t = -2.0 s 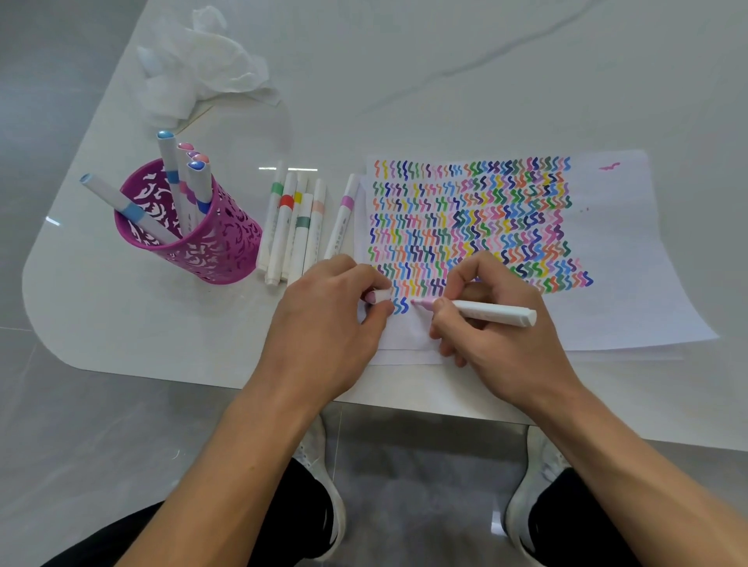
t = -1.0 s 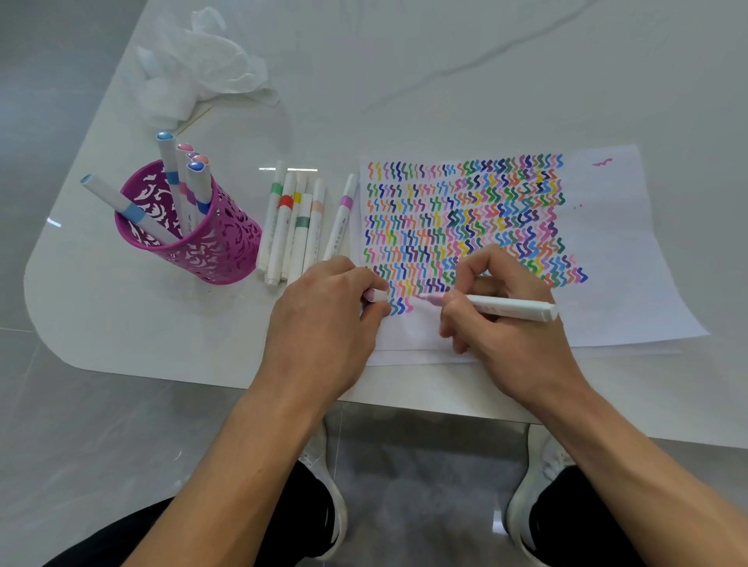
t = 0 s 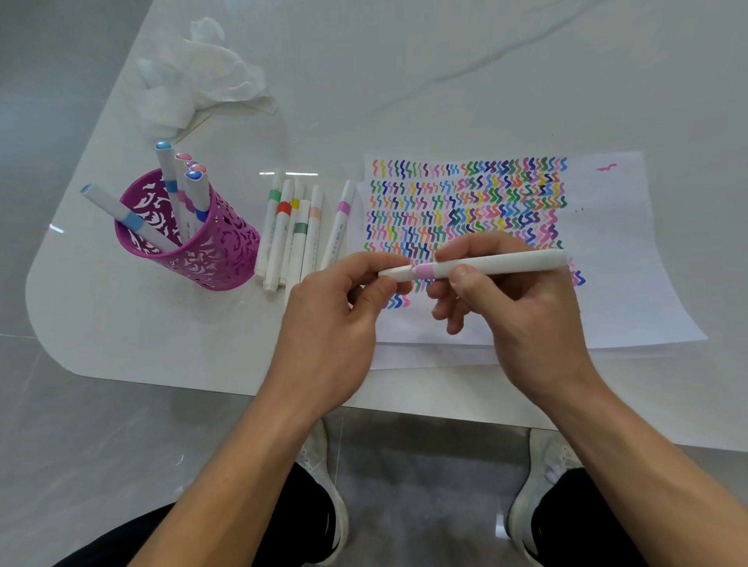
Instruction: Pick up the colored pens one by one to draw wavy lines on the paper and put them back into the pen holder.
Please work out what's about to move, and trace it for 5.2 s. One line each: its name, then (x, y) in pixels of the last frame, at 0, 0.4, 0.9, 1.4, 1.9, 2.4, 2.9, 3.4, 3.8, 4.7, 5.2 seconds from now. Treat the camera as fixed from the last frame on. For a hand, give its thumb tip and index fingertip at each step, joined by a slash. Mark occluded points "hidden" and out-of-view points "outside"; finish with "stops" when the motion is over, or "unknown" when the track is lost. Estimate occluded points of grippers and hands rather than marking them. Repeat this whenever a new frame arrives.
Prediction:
white marker with light pink band: (479, 265) (481, 260) (474, 270) (287, 218) (110, 195) (185, 220) (200, 196) stops
white marker with purple band: (339, 228) (339, 228) (339, 228) (339, 228) (339, 228) (339, 228) (339, 228) (339, 228) (328, 242) (438, 257) (445, 269)
left hand: (393, 277)/(411, 261) (403, 282)/(428, 276) (404, 288)/(425, 288) (269, 205)/(261, 200) (73, 181)/(52, 162) (175, 199)/(173, 174) (225, 225)/(175, 163) (342, 269)/(333, 243) (351, 269)/(325, 272) (423, 285)/(423, 263) (412, 260)/(404, 225)
right hand: (454, 261)/(438, 253) (461, 261)/(441, 257) (451, 271)/(427, 269) (451, 242)/(453, 250) (431, 264)/(438, 273) (430, 266)/(436, 271) (431, 266)/(436, 267) (432, 267)/(439, 268) (443, 265)/(449, 271) (444, 255)/(439, 250) (430, 275)/(437, 270)

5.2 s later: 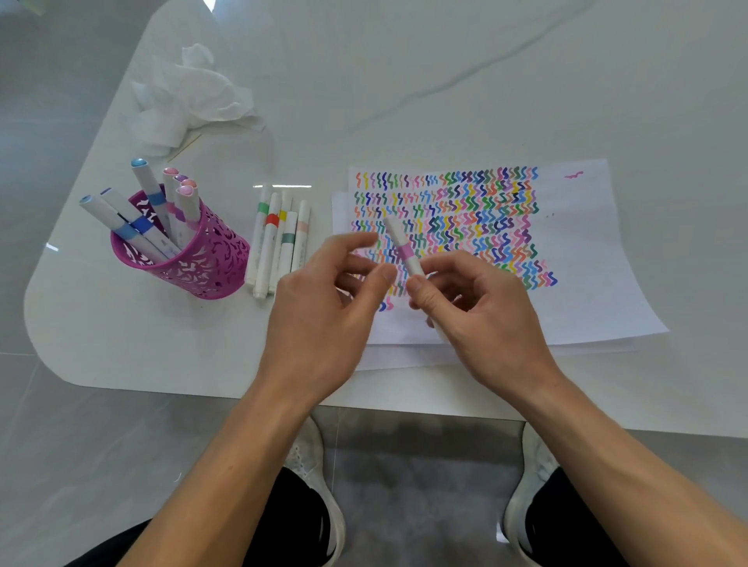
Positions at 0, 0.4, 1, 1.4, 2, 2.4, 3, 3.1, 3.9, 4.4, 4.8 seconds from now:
white marker with purple band: (416, 271) (423, 283) (430, 305) (439, 300) (445, 270) (424, 288) (451, 288) (452, 291) (449, 306) (452, 307) (484, 266)
left hand: (389, 264)/(382, 232) (394, 274)/(397, 266) (384, 285)/(403, 282) (382, 281)/(399, 274) (351, 264)/(357, 250) (367, 279)/(370, 263) (375, 303)/(372, 281) (376, 302)/(373, 282) (376, 301)/(372, 283) (378, 299)/(371, 279) (370, 278)/(372, 259)
right hand: (408, 278)/(414, 273) (409, 289)/(417, 283) (397, 295)/(443, 321) (395, 295)/(443, 322) (454, 264)/(419, 250) (408, 295)/(411, 265) (412, 286)/(421, 289) (414, 289)/(424, 284) (413, 296)/(429, 303) (415, 302)/(430, 310) (443, 259)/(449, 253)

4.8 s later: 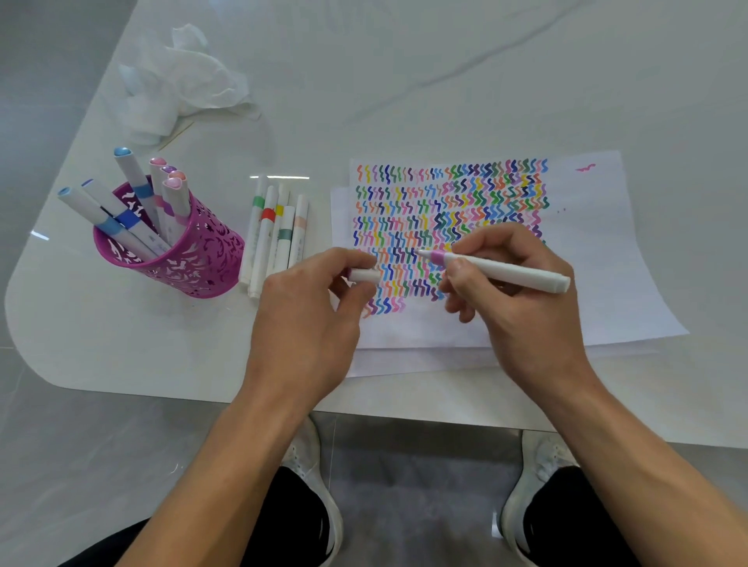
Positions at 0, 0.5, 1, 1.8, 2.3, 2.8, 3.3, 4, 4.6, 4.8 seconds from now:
white marker with purple band: (496, 269) (483, 267) (466, 256) (391, 236) (275, 216) (123, 189) (178, 212) stops
left hand: (371, 278)/(373, 258) (381, 266)/(400, 258) (383, 276)/(409, 270) (356, 250)/(359, 225) unknown
right hand: (450, 260)/(456, 254) (453, 254)/(442, 260) (445, 248)/(431, 257) (427, 259)/(418, 263) (424, 265)/(420, 258) (421, 267)/(417, 264) (423, 270)/(417, 262) stops

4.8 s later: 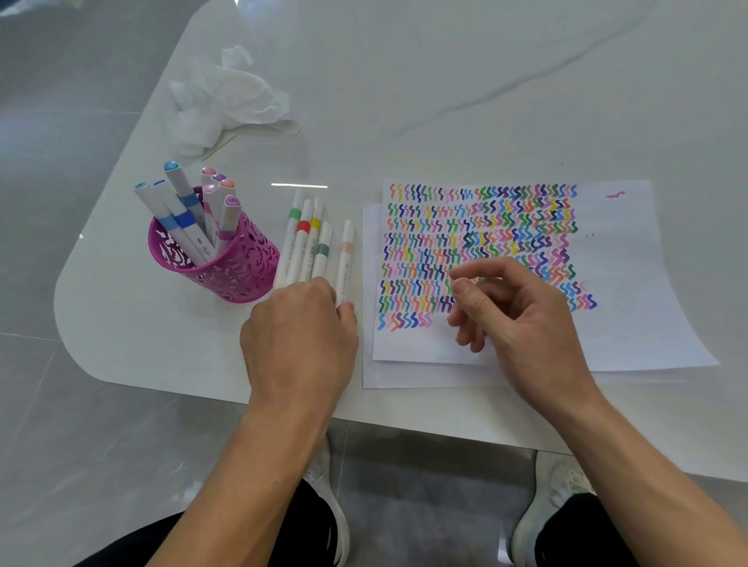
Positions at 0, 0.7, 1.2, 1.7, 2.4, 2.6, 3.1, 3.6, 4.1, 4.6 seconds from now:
white marker with peach band: (345, 263) (454, 264) (482, 300) (466, 314) (482, 334) (499, 306) (481, 302) (519, 328) (516, 339) (509, 339)
left hand: (348, 290)/(331, 293) (437, 308)/(429, 305) (425, 288)/(425, 261) (435, 313)/(426, 307) (426, 311)/(428, 307) (412, 298)/(411, 291) (407, 324)/(403, 308) (413, 326)/(404, 306) stops
right hand: (459, 286)/(452, 281) (466, 273)/(455, 274) (453, 289)/(448, 283) (450, 323)/(448, 308) (434, 328)/(474, 347) (463, 296)/(468, 294) (483, 293)/(450, 266) (455, 302)/(451, 305) (458, 318)/(475, 326) (446, 318)/(470, 329)

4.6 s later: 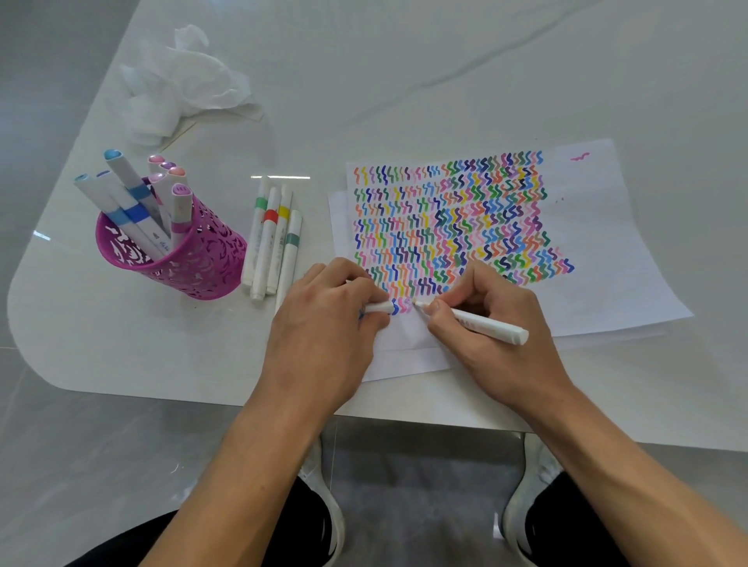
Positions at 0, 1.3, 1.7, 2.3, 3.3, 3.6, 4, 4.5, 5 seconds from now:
white marker with peach band: (473, 321) (508, 253) (497, 259) (485, 266) (393, 237) (239, 221) (199, 217) (152, 212) (177, 212)
left hand: (388, 314)/(377, 294) (388, 272)/(405, 265) (393, 278)/(419, 275) (400, 285)/(423, 284) (364, 248)/(369, 231) (190, 177)/(199, 179) unknown
right hand: (421, 304)/(445, 313) (475, 252)/(460, 248) (461, 259)/(459, 258) (454, 267)/(450, 266) (446, 265)/(438, 243) (447, 253)/(439, 239) (435, 263)/(428, 248) stops

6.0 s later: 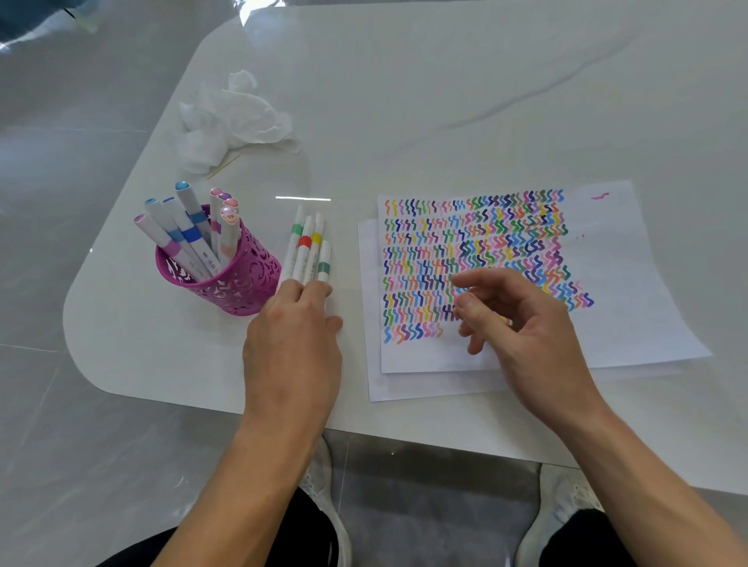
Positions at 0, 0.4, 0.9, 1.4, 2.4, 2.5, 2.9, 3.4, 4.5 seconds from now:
white marker with dark green band: (323, 275) (335, 284) (429, 273) (480, 293) (481, 335) (483, 336) (498, 309) (487, 325) (511, 346)
left hand: (344, 313)/(323, 278) (358, 312)/(329, 272) (421, 315)/(413, 263) (457, 317)/(446, 273) (435, 318)/(444, 314) (432, 318)/(445, 314) (412, 296)/(416, 279) (406, 317)/(398, 297) (405, 323)/(394, 311)
right hand: (460, 299)/(454, 285) (465, 294)/(455, 285) (460, 296)/(447, 285) (472, 289)/(463, 288) (437, 329)/(479, 356) (437, 331)/(491, 359) (476, 307)/(473, 292) (485, 318)/(465, 297) (472, 332)/(476, 337)

